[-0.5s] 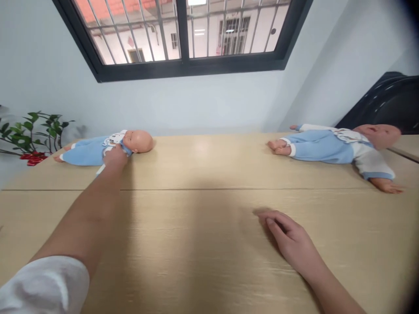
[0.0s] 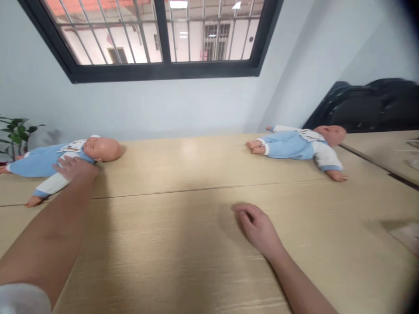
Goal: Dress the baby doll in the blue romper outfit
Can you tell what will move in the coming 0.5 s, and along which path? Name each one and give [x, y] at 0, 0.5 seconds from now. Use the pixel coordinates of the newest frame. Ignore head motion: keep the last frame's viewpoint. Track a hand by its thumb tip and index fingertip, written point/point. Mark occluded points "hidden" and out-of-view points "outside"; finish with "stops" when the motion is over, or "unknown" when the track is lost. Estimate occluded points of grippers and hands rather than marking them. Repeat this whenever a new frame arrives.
left hand: [96, 165]/[93, 166] [180, 188]/[180, 186]
right hand: [241, 212]/[234, 212] [248, 209]/[238, 204]

